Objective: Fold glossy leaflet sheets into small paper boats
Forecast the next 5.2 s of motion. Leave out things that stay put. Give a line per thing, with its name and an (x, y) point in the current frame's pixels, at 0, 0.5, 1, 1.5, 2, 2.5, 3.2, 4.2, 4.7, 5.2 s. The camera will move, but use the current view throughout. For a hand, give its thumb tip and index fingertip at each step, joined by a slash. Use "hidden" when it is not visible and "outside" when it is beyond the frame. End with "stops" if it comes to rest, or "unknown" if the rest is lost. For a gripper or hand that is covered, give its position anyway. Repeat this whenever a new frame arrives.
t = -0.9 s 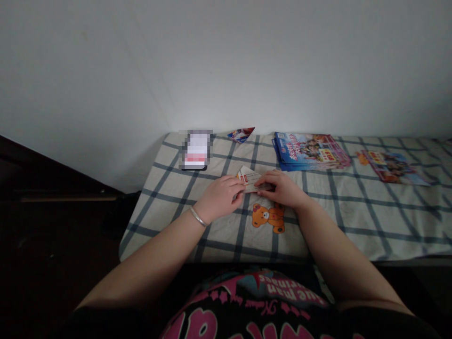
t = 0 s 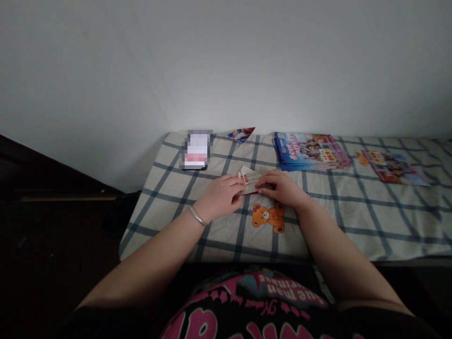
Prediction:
left hand: (241, 196)/(246, 191) (245, 195)/(246, 188) (242, 189)/(239, 189) (239, 184)/(237, 182) (239, 183)/(237, 181) (240, 183)/(245, 178) (250, 196)/(255, 186) (235, 192)/(237, 191) (244, 196)/(251, 186) (247, 196)/(251, 183)
right hand: (258, 190)/(255, 188) (260, 191)/(259, 193) (258, 183)/(258, 183) (255, 179)/(257, 180) (255, 179)/(258, 180) (261, 177)/(264, 179) (261, 177)/(262, 177) (262, 177)/(261, 175) (260, 179)/(258, 174) (259, 185)/(252, 181)

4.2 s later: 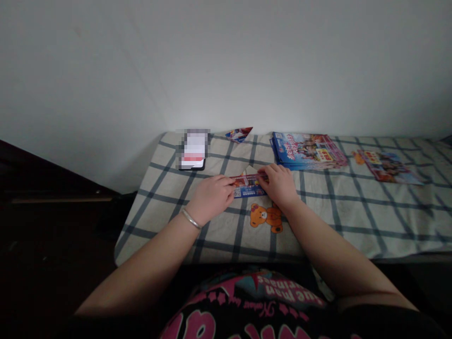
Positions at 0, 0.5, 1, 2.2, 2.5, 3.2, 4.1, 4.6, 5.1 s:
partly folded glossy leaflet: (247, 184) (252, 184) (249, 177) (249, 179) (248, 178) (248, 176) (247, 178) (249, 176) (248, 169)
left hand: (233, 192)/(235, 191) (242, 196)/(249, 186) (245, 196)/(249, 183) (232, 190)/(230, 190) (229, 190)/(225, 191) (232, 186)/(233, 170) (237, 184)/(240, 170) (233, 180)/(237, 164) (226, 176)/(233, 166)
right hand: (260, 177)/(259, 174) (258, 179)/(256, 174) (257, 185)/(250, 181) (273, 178)/(265, 177) (274, 177)/(268, 177) (264, 176)/(265, 166) (257, 180)/(256, 166) (262, 176)/(260, 171) (268, 172)/(267, 174)

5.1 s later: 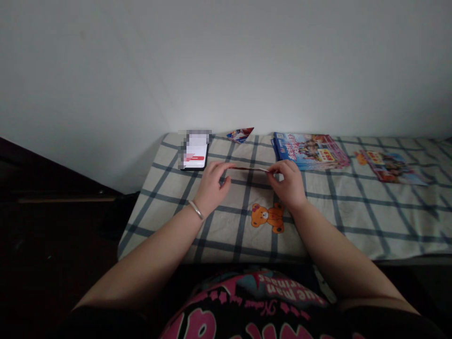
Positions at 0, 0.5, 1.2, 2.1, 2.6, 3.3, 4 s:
left hand: (227, 176)/(234, 166) (243, 188)/(249, 178) (243, 194)/(251, 189) (242, 196)/(250, 191) (244, 196)/(252, 189) stops
right hand: (269, 172)/(268, 174) (258, 182)/(258, 183) (261, 186)/(258, 187) (255, 186)/(256, 187) (254, 183)/(257, 183) (257, 181)/(259, 181) (259, 184)/(258, 168)

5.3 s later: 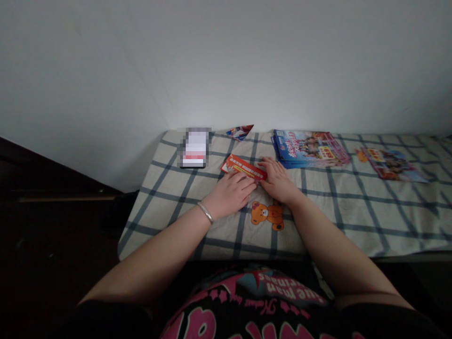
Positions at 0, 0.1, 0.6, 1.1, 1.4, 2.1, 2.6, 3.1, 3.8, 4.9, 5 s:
partly folded glossy leaflet: (245, 169) (245, 169) (245, 171) (245, 171) (245, 171) (246, 174) (242, 173) (243, 176) (241, 170) (246, 180) (247, 180)
left hand: (250, 195)/(256, 187) (250, 195)/(255, 187) (242, 194)/(249, 189) (238, 191)/(244, 186) (242, 193)/(250, 184) (242, 195)/(250, 190) (240, 189)/(239, 181) (248, 204)/(242, 181) (245, 194)/(245, 185) stops
right hand: (262, 181)/(258, 166) (262, 180)/(258, 166) (263, 180)/(258, 167) (268, 176)/(260, 166) (262, 176)/(258, 168) (260, 181)/(256, 170) (262, 184)/(251, 176) (264, 182)/(252, 179) (262, 185)/(251, 176) (258, 191)/(251, 187) (258, 190)/(251, 187)

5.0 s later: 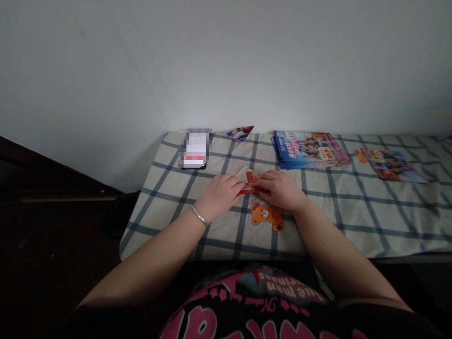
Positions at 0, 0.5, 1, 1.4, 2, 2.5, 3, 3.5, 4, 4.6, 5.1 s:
left hand: (243, 194)/(245, 185) (242, 187)/(241, 185) (241, 180)/(238, 179) (241, 180)/(237, 179) (242, 182)/(245, 175) (243, 186)/(248, 178) (247, 192)/(255, 185) (247, 193)/(252, 188) (239, 196)/(240, 194) (238, 195)/(239, 191) (246, 198)/(251, 186)
right hand: (258, 191)/(252, 188) (258, 187)/(255, 185) (253, 180)/(254, 180) (253, 179)/(255, 180) (255, 179)/(256, 178) (258, 177)/(257, 176) stops

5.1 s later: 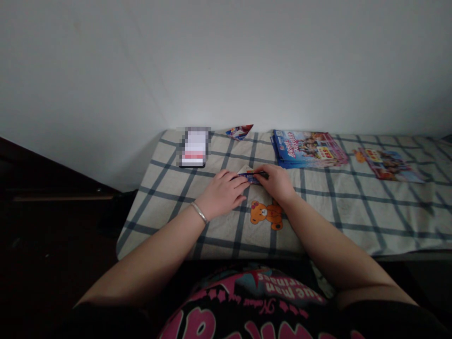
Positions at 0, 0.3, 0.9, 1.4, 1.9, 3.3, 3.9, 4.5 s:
left hand: (245, 197)/(250, 185) (245, 197)/(251, 185) (244, 196)/(248, 185) (243, 194)/(247, 185) (233, 184)/(230, 183) (233, 180)/(238, 173) (235, 183)/(239, 182) (242, 193)/(249, 185)
right hand: (256, 174)/(254, 174) (257, 176)/(254, 176) (258, 185)/(252, 185) (275, 183)/(269, 184) (278, 180)/(272, 181) (258, 181)/(259, 181) (256, 185)/(255, 178) (258, 185)/(254, 171)

